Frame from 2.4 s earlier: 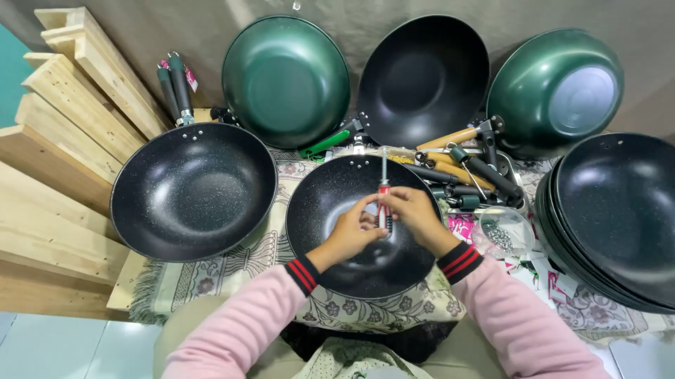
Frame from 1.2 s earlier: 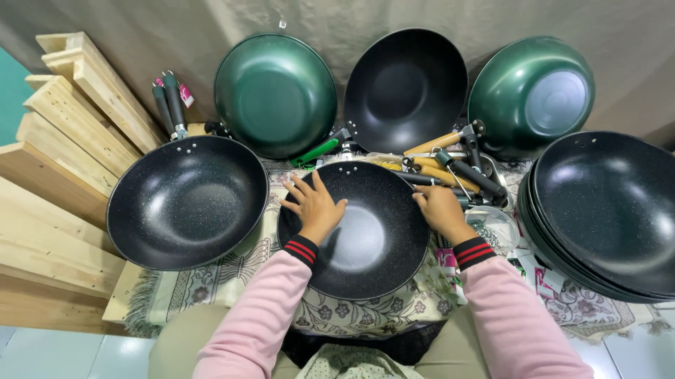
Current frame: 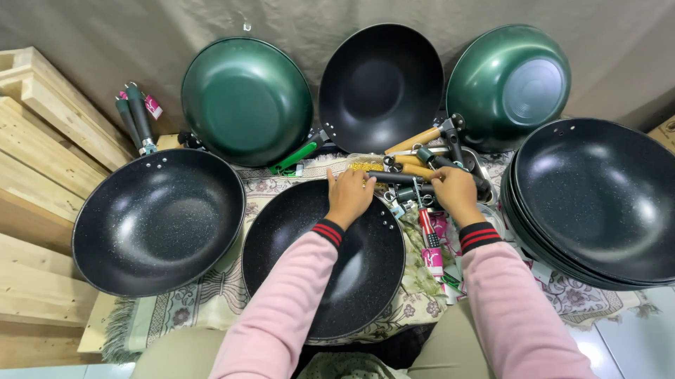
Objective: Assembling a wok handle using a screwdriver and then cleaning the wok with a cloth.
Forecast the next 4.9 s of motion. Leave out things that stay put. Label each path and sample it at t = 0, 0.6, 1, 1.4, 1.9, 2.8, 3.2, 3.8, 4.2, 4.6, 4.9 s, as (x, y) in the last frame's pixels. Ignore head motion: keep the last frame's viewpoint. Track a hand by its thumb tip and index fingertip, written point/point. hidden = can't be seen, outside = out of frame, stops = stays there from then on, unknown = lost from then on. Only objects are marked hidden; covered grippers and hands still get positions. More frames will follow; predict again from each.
black tubular handle grip: (394, 178) (397, 182) (393, 161) (348, 210) (343, 227) (331, 212) (327, 207) (345, 220) (353, 224) (351, 223) (347, 215)
left hand: (374, 179)/(365, 182) (380, 189)/(382, 173) (394, 171)/(392, 150) (363, 217)/(352, 195) (353, 234)/(344, 208) (335, 219)/(322, 193) (302, 195)/(299, 194) (326, 212)/(332, 216) (331, 217)/(342, 227) (332, 219)/(345, 230) (335, 216)/(332, 213)
right hand: (436, 182)/(432, 179) (421, 189)/(416, 175) (408, 184)/(408, 157) (357, 218)/(351, 199) (342, 233)/(339, 210) (345, 228)/(343, 208) (346, 223)/(350, 205) (342, 226)/(346, 208) (341, 226)/(344, 208) (338, 227)/(339, 205) (336, 226)/(337, 207)

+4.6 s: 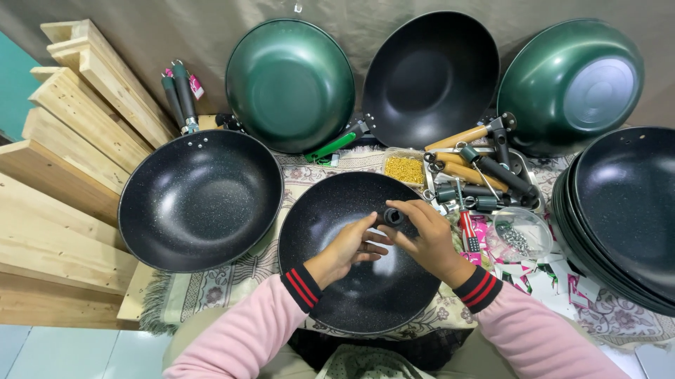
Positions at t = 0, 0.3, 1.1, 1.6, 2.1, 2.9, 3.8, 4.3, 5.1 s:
black speckled wok: (360, 253) (360, 253) (360, 253) (361, 254) (356, 256) (350, 296) stops
black tubular handle grip: (399, 220) (394, 212) (398, 196) (447, 180) (477, 175) (445, 185) (439, 186) (437, 184) (427, 183)
left hand: (374, 213)/(384, 226) (379, 211)/(373, 207) (368, 200)/(362, 189) (406, 225)/(403, 211) (431, 229)/(424, 203) (425, 223)/(407, 209) (418, 217)/(407, 208) (417, 216)/(406, 201) (417, 208)/(402, 204)
right hand: (383, 223)/(388, 201) (382, 222)/(385, 203) (392, 207)/(419, 167) (445, 169)/(453, 164) (481, 161)/(514, 150) (451, 174)/(477, 160) (446, 175)/(469, 163) (439, 177)/(463, 160) (426, 189)/(445, 165)

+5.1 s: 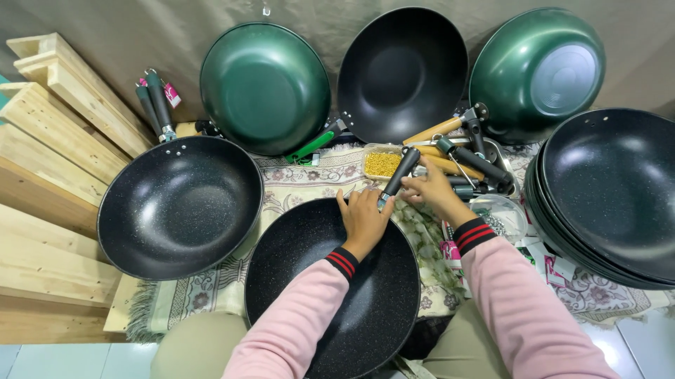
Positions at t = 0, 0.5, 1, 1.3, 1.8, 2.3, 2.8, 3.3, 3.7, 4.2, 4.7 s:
black speckled wok: (332, 288) (331, 288) (331, 288) (331, 288) (331, 288) (331, 288) (331, 288) (331, 288) (326, 294) (327, 309) (327, 309)
black tubular handle grip: (402, 173) (402, 169) (402, 169) (402, 169) (402, 169) (402, 169) (402, 169) (402, 169) (398, 176) (428, 210) (428, 211)
green end cap with long eye bolt: hidden hidden hidden hidden (462, 146) (370, 195) (380, 214) (458, 171) (484, 164) (520, 159) (505, 161)
left hand: (394, 197)/(380, 195) (434, 203)/(433, 193) (449, 219)/(446, 208) (446, 216)/(446, 205) (404, 216)/(410, 206) (371, 211)/(368, 199) (378, 225)/(378, 242) (372, 205)/(367, 194) (397, 200)/(378, 202) (422, 235)/(403, 235) (421, 235)/(404, 235)
right hand: (403, 179)/(420, 155) (461, 191)/(451, 185) (460, 187)/(452, 191) (461, 185)/(454, 170) (450, 155)/(456, 138) (371, 203)/(375, 183) (394, 180)/(374, 187) (489, 149)/(469, 149) (520, 146)/(499, 145) (558, 147)/(540, 143) (537, 143)/(520, 142)

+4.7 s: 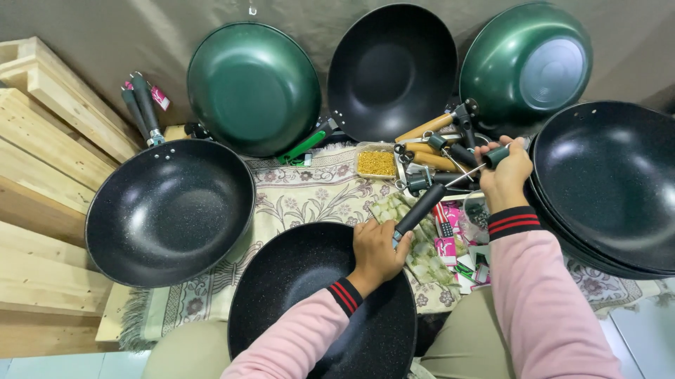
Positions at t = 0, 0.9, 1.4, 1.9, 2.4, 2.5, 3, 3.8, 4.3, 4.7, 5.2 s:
green end cap with long eye bolt: (495, 157) (431, 173) stops
left hand: (413, 233)/(396, 234) (403, 225)/(387, 225) (405, 227)/(389, 226) (404, 225)/(387, 227) (404, 226)/(387, 228) (405, 226)/(388, 228) (405, 227)/(388, 227) (404, 228)/(393, 219) (407, 224)/(389, 228) stops
right hand: (526, 139)/(509, 138) (441, 150)/(433, 144) (457, 149)/(441, 149) (445, 154)/(436, 146) (462, 153)/(445, 152) (460, 152)/(444, 153) (438, 157)/(444, 150) (443, 154)/(444, 151) (441, 155)/(436, 149) (459, 155)/(441, 150) (454, 149)/(443, 155)

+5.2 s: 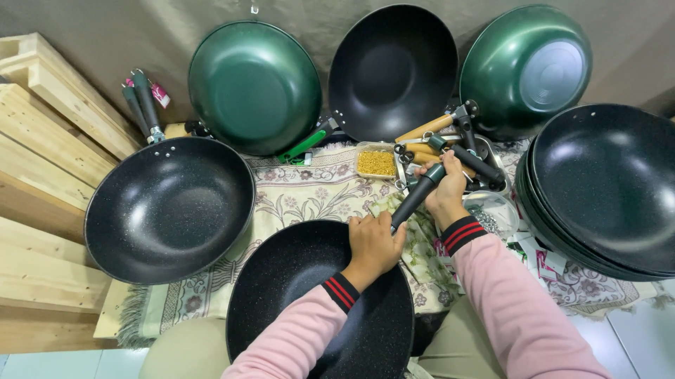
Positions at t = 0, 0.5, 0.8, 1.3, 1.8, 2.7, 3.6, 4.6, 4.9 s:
right hand: (456, 149)/(444, 155) (460, 154)/(445, 150) (447, 151)/(441, 152) (454, 153)/(444, 153) (453, 154)/(447, 152) (443, 156)/(444, 148) (455, 156)/(447, 154) (444, 158)/(444, 153) (455, 154)/(446, 155)

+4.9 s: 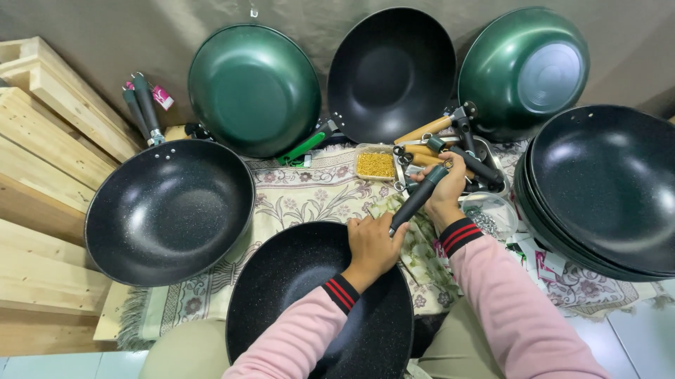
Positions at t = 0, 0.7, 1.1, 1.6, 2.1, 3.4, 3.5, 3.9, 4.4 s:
right hand: (454, 155)/(445, 156) (460, 155)/(443, 154) (444, 153)/(438, 151) (440, 157)/(443, 149) (444, 162)/(442, 153) (447, 157)/(442, 151) (448, 163)/(442, 152) (445, 162)/(442, 153) (437, 158)/(441, 154)

